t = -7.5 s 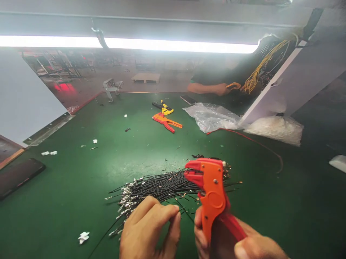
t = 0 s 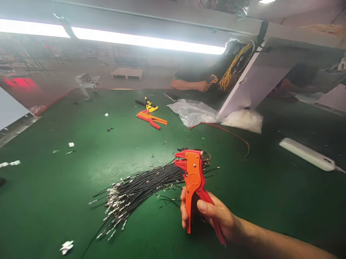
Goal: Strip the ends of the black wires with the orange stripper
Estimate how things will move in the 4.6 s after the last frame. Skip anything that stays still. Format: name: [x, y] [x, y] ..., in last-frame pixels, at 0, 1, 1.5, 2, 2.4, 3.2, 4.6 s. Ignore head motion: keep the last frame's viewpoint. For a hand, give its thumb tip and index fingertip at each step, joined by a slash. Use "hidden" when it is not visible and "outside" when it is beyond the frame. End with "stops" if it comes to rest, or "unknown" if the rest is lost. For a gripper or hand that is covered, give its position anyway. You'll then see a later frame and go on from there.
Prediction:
orange and red wire stripper: [194, 180] [195, 181] [195, 183] [214, 168] [224, 163] [215, 174] [198, 208]
single black wire: [170, 200] [170, 200] [170, 200] [170, 200] [186, 219] [158, 194] [139, 202]
right hand: [200, 203]/[186, 203] [201, 203]/[185, 202] [202, 208]/[186, 206] [218, 187]/[200, 183] [227, 182]/[208, 178] [221, 193]/[200, 191] outside/[183, 246]

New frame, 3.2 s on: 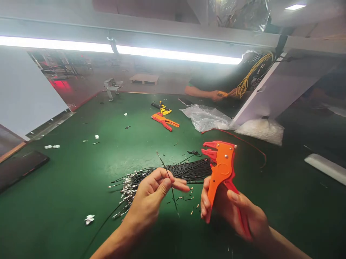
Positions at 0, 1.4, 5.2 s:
orange and red wire stripper: [223, 173] [205, 200] [205, 202]
single black wire: [170, 181] [154, 184] hidden
left hand: [175, 176]/[173, 185] [165, 181]/[166, 182] unknown
right hand: [228, 191]/[208, 187] [214, 242]/[189, 232] [211, 231]/[201, 240]

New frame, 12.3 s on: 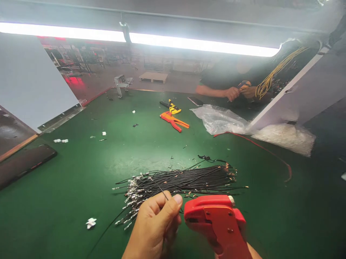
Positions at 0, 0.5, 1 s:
left hand: [187, 192]/[171, 217] [185, 192]/[179, 214] [184, 194]/[178, 223]

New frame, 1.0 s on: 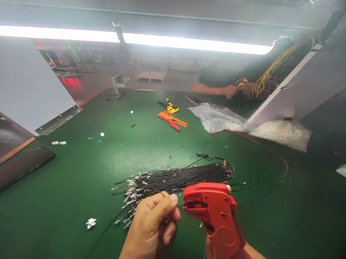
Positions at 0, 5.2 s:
left hand: [181, 192]/[175, 221] [167, 201]/[175, 205]

